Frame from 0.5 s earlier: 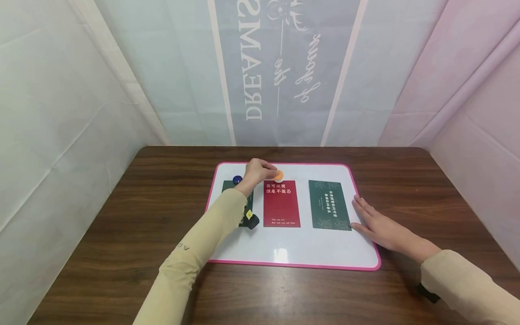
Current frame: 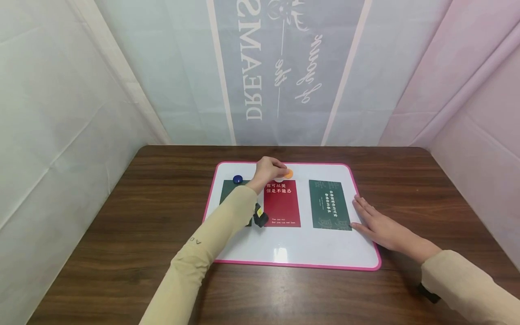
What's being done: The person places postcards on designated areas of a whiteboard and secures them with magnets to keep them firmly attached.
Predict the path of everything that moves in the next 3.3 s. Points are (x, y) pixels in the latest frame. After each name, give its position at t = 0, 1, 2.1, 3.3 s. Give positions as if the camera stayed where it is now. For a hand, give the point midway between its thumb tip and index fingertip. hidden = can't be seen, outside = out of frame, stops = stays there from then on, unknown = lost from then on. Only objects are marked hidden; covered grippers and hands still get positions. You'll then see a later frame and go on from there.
orange round magnet: (288, 173) (307, 170) (324, 179) (326, 179)
left hand: (292, 170) (311, 166) (329, 176) unknown

